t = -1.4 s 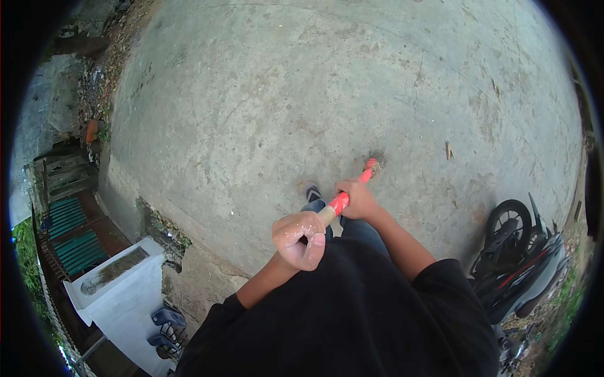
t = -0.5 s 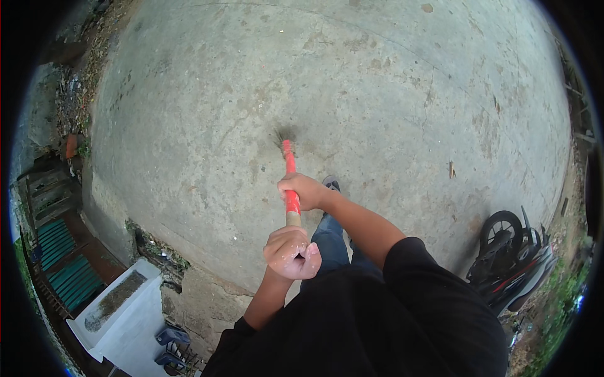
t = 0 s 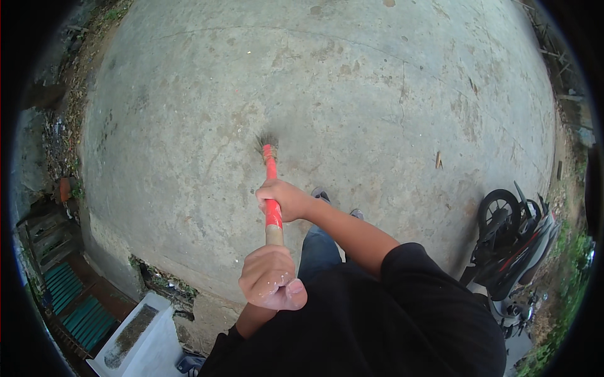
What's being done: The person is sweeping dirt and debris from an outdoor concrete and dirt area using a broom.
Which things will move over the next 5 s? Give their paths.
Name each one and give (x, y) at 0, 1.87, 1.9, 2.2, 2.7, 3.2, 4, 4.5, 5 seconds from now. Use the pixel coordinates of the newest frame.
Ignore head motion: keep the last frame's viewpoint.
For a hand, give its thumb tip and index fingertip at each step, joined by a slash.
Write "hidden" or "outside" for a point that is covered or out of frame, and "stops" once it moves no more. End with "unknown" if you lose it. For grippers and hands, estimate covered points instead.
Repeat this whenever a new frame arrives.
red-handled stick broom: (272, 175) (483, 194) (490, 184) (528, 165) (499, 215) (524, 220) (530, 137) (537, 138) (530, 118)
left hand: (299, 272)/(283, 279) (504, 215)/(500, 207) (507, 209)/(505, 200) (530, 197)/(531, 191) (516, 227)/(515, 219) (541, 238)/(542, 228) (551, 190)/(551, 184) (548, 145)/(546, 147) (550, 135)/(549, 138)
right hand: (265, 214)/(268, 206) (458, 182)/(457, 186) (465, 170)/(466, 173) (509, 151)/(510, 153) (480, 204)/(479, 207) (508, 208)/(506, 210) (510, 150)/(510, 149) (519, 148)/(520, 149) (518, 137)/(518, 135)

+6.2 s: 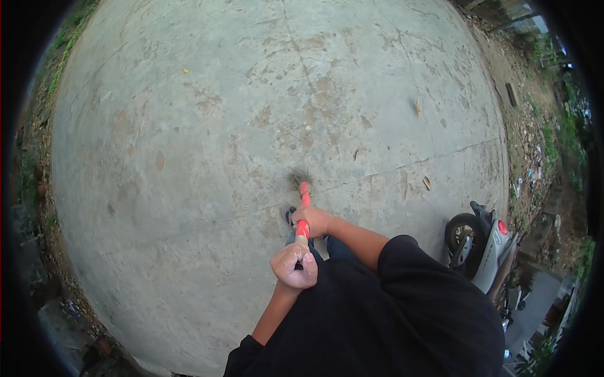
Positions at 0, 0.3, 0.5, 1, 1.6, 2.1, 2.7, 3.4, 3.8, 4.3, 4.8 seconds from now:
red-handled stick broom: (306, 203) (328, 178) (268, 165) (425, 145) (441, 157) (446, 140) (447, 122) (457, 122) (492, 114) (475, 161) (487, 189)
left hand: (311, 257)/(306, 265) (266, 218)/(269, 235) (302, 209)/(293, 223) (427, 131)/(408, 138) (475, 132)/(467, 129) (482, 139)/(470, 133) (462, 112)/(459, 106) (476, 104)/(472, 99) (502, 105)/(500, 100) (491, 151)/(489, 143) (506, 175)/(504, 167)
right hand: (296, 232)/(300, 227) (292, 209)/(296, 202) (251, 207)/(252, 199) (374, 153)/(377, 149) (411, 156)/(411, 161) (421, 150)/(420, 153) (422, 112)/(421, 115) (434, 107)/(434, 114) (473, 103)/(474, 107) (456, 150)/(456, 154) (464, 179)/(465, 183)

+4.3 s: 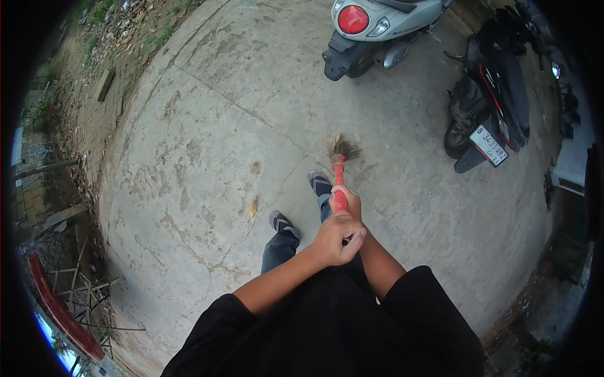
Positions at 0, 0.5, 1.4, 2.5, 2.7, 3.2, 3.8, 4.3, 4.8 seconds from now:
red-handled stick broom: (339, 182) (373, 140) (246, 247) (181, 181) (203, 208) (165, 145) (179, 222) (168, 231) (142, 115)
left hand: (359, 235)/(347, 242) (382, 184)/(369, 193) (264, 261)/(276, 272) (176, 194)/(195, 209) (186, 147)/(193, 166) (160, 211)/(175, 209) (177, 234)/(189, 239) (142, 243)/(152, 250) (107, 171)/(125, 167)
right hand: (329, 197)/(331, 191) (362, 165)/(363, 157) (288, 236)/(284, 232) (234, 178)/(230, 172) (250, 197)/(246, 191) (211, 149)/(207, 147) (218, 212)/(213, 208) (211, 225)/(207, 219) (174, 138)/(177, 129)

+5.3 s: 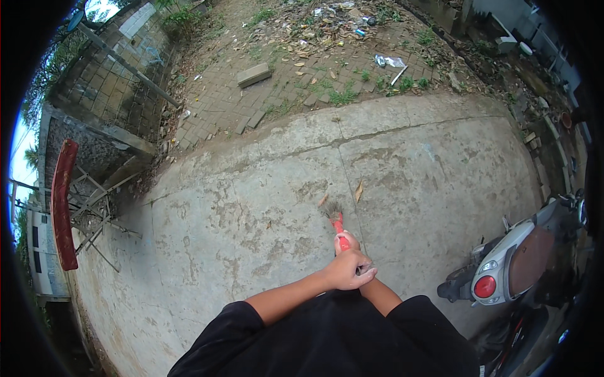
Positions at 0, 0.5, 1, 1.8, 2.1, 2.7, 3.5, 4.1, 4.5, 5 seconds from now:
red-handled stick broom: (340, 231) (376, 218) (325, 111) (407, 108) (372, 73) (311, 58) (301, 61) (299, 51) (280, 67) (286, 56)
left hand: (372, 271)/(357, 274) (362, 225)/(345, 230) (353, 167)/(350, 161) (290, 69)/(289, 72) (319, 52)/(316, 51) (340, 33)/(334, 38) (325, 32)/(324, 34) (319, 27)/(319, 29) (286, 46)/(293, 49) (297, 39)/(297, 41)
right hand: (335, 239)/(339, 235) (351, 232)/(359, 226) (327, 138)/(329, 131) (400, 109)/(403, 113) (365, 75)/(367, 74) (326, 69)/(322, 67) (320, 70)/(317, 71) (315, 66)/(315, 65) (301, 86)/(297, 85) (301, 68)/(301, 66)

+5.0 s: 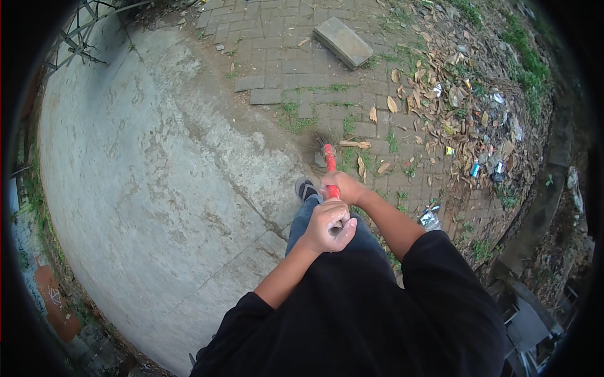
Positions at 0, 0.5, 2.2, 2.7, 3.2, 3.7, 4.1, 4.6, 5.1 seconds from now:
red-handled stick broom: (331, 169) (394, 183) (438, 181) (420, 163) (428, 148) (432, 127) (422, 122) (445, 103) (459, 89)
left hand: (350, 220)/(341, 224) (408, 230)/(398, 236) (454, 231)/(443, 246) (433, 210)/(425, 223) (422, 179)/(415, 198) (457, 157)/(454, 169) (464, 158)/(460, 166) (493, 144)/(489, 153) (476, 100)/(471, 109)
right hand: (321, 195)/(329, 191) (366, 210)/(372, 205) (404, 213)/(405, 206) (385, 195)/(391, 189) (392, 184)/(392, 174) (407, 163)/(408, 153) (405, 158)/(405, 150) (419, 141)/(422, 133) (427, 118)/(432, 113)

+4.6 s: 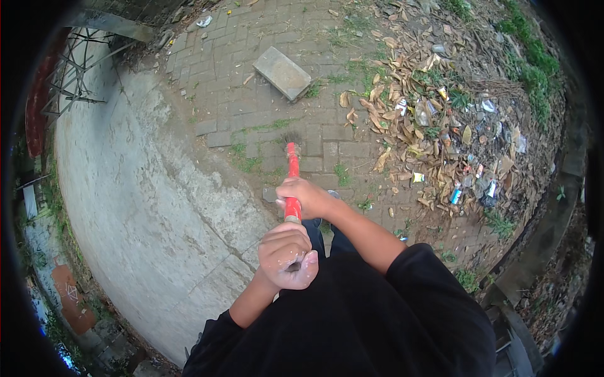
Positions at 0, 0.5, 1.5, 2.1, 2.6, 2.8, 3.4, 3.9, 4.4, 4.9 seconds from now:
red-handled stick broom: (293, 172) (333, 139) (338, 89) (380, 63) (350, 36) (379, 45) (360, 12) outside outside (423, 6)
left hand: (315, 243)/(301, 255) (293, 181)/(283, 197) (336, 111)/(325, 125) (396, 80)/(385, 85) (377, 44)/(366, 51) (347, 27)/(338, 37) (338, 0)/(324, 5) outside outside outside
right hand: (285, 209)/(289, 200) (307, 177)/(313, 169) (326, 135)/(329, 127) (357, 100)/(364, 94) (327, 78)/(333, 71) (346, 83)/(347, 74) (338, 50)/(341, 43) (316, 26)/(319, 18) (351, 20)/(356, 13) (403, 38)/(405, 32)

